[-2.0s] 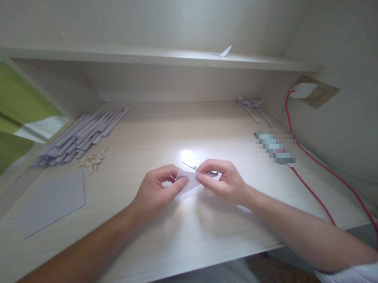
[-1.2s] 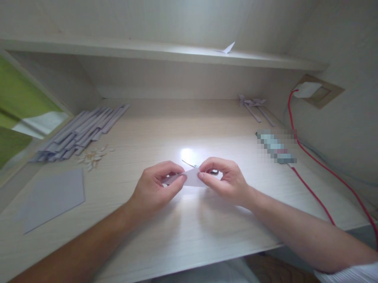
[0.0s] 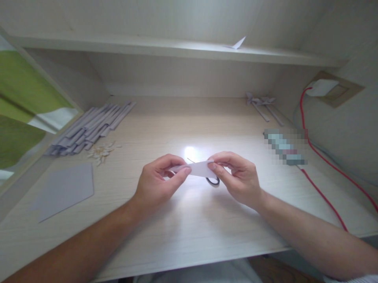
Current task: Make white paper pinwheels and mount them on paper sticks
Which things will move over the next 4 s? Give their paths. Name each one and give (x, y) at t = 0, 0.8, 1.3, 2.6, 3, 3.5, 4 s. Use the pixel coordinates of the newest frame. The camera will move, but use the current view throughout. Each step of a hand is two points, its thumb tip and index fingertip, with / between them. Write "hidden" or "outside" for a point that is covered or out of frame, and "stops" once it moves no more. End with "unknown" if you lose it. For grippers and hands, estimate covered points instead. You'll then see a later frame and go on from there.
left hand: (190, 169)/(187, 168) (190, 169)/(187, 168) (190, 170)/(187, 171) (185, 162)/(188, 161) (192, 169)/(192, 172) (186, 161)/(181, 180) (196, 172)/(190, 187)
right hand: (210, 165)/(210, 165) (210, 165)/(210, 165) (210, 166)/(209, 168) (215, 165)/(211, 164) (211, 164)/(210, 167) (204, 170)/(208, 178) (203, 166)/(207, 174)

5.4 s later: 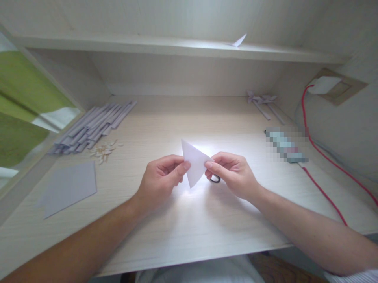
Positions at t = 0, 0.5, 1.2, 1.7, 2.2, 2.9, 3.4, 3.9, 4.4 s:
white paper square: (195, 164) (194, 165) (192, 171) (193, 168) (196, 162) (200, 152) (197, 161) (196, 165) (195, 168)
left hand: (192, 164)/(194, 166) (188, 163)/(187, 170) (181, 157)/(180, 166) (187, 160)/(184, 174) (196, 172)/(189, 189) (199, 178)/(192, 191) (195, 171)/(187, 187) (193, 168)/(183, 186) (190, 165)/(181, 185)
right hand: (205, 164)/(207, 172) (204, 167)/(206, 174) (203, 170)/(205, 177) (204, 168)/(207, 175) (207, 161)/(211, 171) (211, 155)/(211, 162) (207, 160)/(211, 169) (205, 163)/(210, 172) (204, 165)/(209, 174)

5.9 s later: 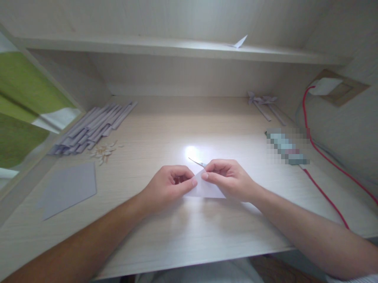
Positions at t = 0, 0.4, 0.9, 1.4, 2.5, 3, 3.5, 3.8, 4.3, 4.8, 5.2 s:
white paper square: (202, 187) (194, 164) (190, 161) (198, 160) (199, 161) (205, 171) (200, 173) (198, 172) (198, 172) (200, 175) (202, 178)
left hand: (198, 182)/(194, 190) (188, 164)/(186, 168) (187, 161)/(185, 166) (196, 172)/(191, 180) (188, 167)/(190, 174) (186, 174)/(188, 175) (194, 173)/(192, 179) (193, 169)/(191, 172) (191, 168)/(189, 164) (193, 171)/(193, 169) (190, 172)/(193, 168)
right hand: (202, 176)/(204, 181) (202, 173)/(208, 179) (210, 160)/(208, 170) (204, 169)/(205, 176) (203, 173)/(204, 176) (205, 167)/(200, 167) (203, 173)/(203, 174) (203, 172)/(201, 174) (204, 172)/(201, 175) (203, 174)/(202, 173) (205, 171)/(202, 169)

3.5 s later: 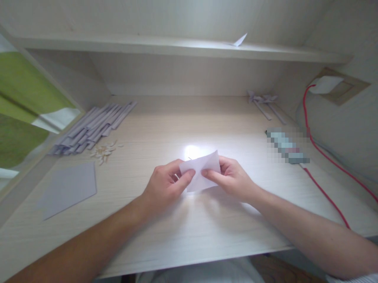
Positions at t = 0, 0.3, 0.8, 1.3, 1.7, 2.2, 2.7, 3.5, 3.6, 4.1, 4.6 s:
white paper square: (200, 172) (198, 172) (197, 171) (200, 174) (201, 177) (203, 175) (201, 175) (201, 162) stops
left hand: (193, 173)/(192, 178) (193, 168)/(191, 172) (191, 168)/(188, 164) (193, 171)/(192, 168) (190, 171)/(192, 167) (187, 170)/(194, 169) (184, 171)/(197, 172) (199, 179)/(195, 185) (198, 177)/(195, 183) (195, 172)/(193, 177) (196, 173)/(193, 177)
right hand: (203, 172)/(203, 173) (203, 171)/(201, 173) (204, 172)/(201, 175) (203, 173)/(202, 172) (205, 171)/(201, 169) (214, 168)/(205, 165) (203, 172)/(199, 167) (206, 164)/(205, 164) (206, 165)/(204, 163) (208, 158)/(202, 164) (209, 158)/(204, 161)

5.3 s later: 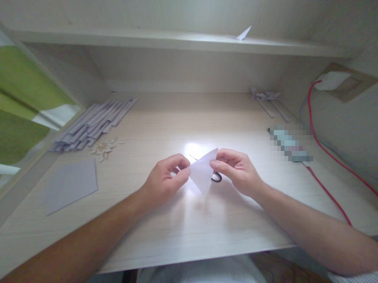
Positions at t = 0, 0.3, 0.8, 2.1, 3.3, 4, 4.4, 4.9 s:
left hand: (190, 169)/(189, 176) (190, 166)/(188, 171) (192, 164)/(192, 166) (190, 163)/(193, 171) (189, 169)/(189, 173) (188, 168)/(189, 173) (190, 166)/(189, 177) (194, 167)/(192, 179)
right hand: (208, 163)/(207, 165) (208, 163)/(208, 165) (209, 160)/(211, 163) (212, 155)/(214, 164) (216, 151)/(214, 153) (216, 149)/(214, 154) (219, 147)/(218, 152) (212, 155)/(211, 162)

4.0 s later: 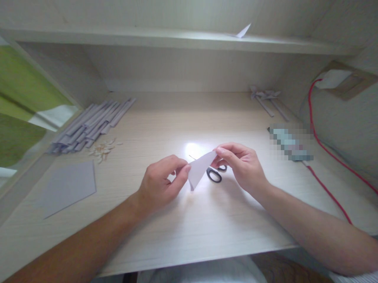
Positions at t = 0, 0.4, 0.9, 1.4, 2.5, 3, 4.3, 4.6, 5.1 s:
white paper square: (200, 167) (202, 167) (203, 170) (202, 167) (197, 157) (193, 152) (203, 171) (200, 175) (190, 162)
left hand: (188, 169)/(189, 173) (190, 167)/(189, 178) (194, 168)/(192, 181) (192, 165)/(192, 176) (189, 159)/(188, 168) (183, 156)/(183, 165) (194, 169)/(187, 184) (193, 171)/(187, 184) (187, 158)/(186, 161)
right hand: (216, 150)/(214, 154) (219, 147)/(218, 152) (212, 155)/(211, 163) (206, 166)/(209, 177) (201, 176)/(203, 181) (200, 179)/(204, 182) (209, 160)/(212, 170) (213, 156)/(212, 164) (211, 158)/(212, 165)

